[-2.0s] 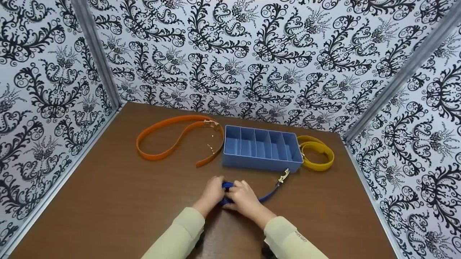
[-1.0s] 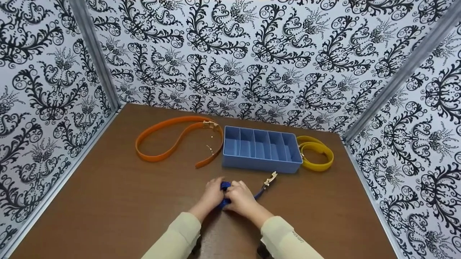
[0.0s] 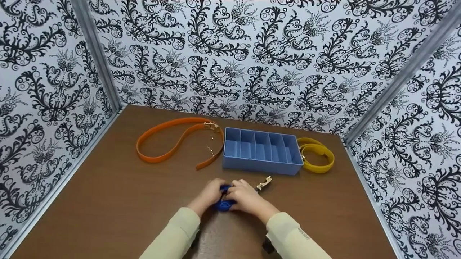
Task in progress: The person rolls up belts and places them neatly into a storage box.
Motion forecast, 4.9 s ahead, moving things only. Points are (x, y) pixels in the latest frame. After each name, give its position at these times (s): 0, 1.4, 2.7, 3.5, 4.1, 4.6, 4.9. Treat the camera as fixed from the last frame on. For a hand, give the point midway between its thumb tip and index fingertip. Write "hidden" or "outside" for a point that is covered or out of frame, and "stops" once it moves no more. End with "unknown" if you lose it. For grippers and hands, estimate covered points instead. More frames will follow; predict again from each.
left hand: (228, 190) (225, 192) (229, 194) (225, 195) (226, 196) (223, 193) (221, 203)

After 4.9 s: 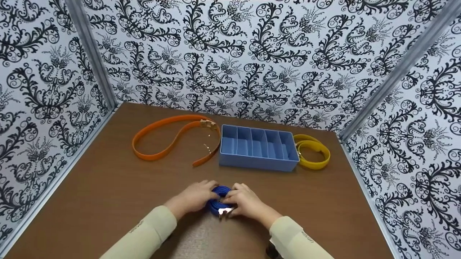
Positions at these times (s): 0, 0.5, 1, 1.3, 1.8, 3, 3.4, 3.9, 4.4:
blue belt: (220, 201) (221, 203) (224, 189) (225, 182) (226, 166) (229, 138) (230, 140) stops
left hand: (218, 200) (218, 207) (221, 197) (222, 191) (224, 175) (229, 143) stops
right hand: (226, 212) (230, 207) (241, 186) (233, 192) (229, 179) (250, 169) stops

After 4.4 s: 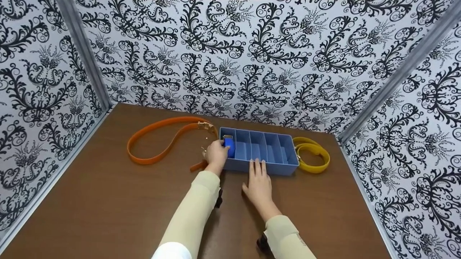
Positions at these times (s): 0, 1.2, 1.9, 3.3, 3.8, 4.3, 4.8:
orange belt: (172, 138) (172, 138) (173, 139) (168, 148) (170, 156) (181, 161) (184, 164)
left hand: (229, 146) (214, 156) (194, 169) (161, 168) (173, 185) (199, 190) (205, 197)

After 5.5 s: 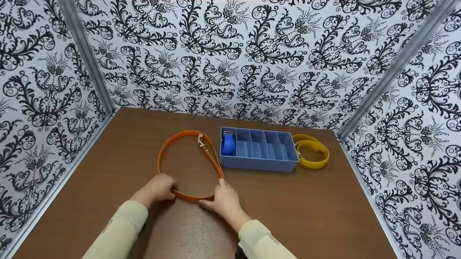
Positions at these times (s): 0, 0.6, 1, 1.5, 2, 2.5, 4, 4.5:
orange belt: (190, 166) (196, 169) (205, 172) (214, 176) (225, 179) (230, 178) (239, 178) (235, 177)
left hand: (176, 195) (180, 190) (182, 189) (184, 188) (192, 191) (201, 183) (206, 180) (207, 178)
right hand: (210, 197) (228, 201) (242, 201) (255, 197) (270, 188) (274, 186) (256, 183) (258, 185)

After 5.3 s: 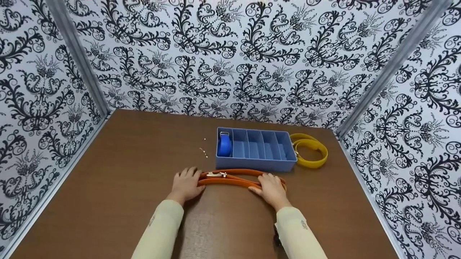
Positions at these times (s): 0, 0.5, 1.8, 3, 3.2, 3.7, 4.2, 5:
left hand: (205, 180) (204, 174) (204, 176) (204, 176) (204, 173) (196, 171) (187, 173) (164, 172)
right hand: (255, 188) (257, 190) (264, 188) (221, 186) (221, 186) (223, 189) (236, 190) (256, 192)

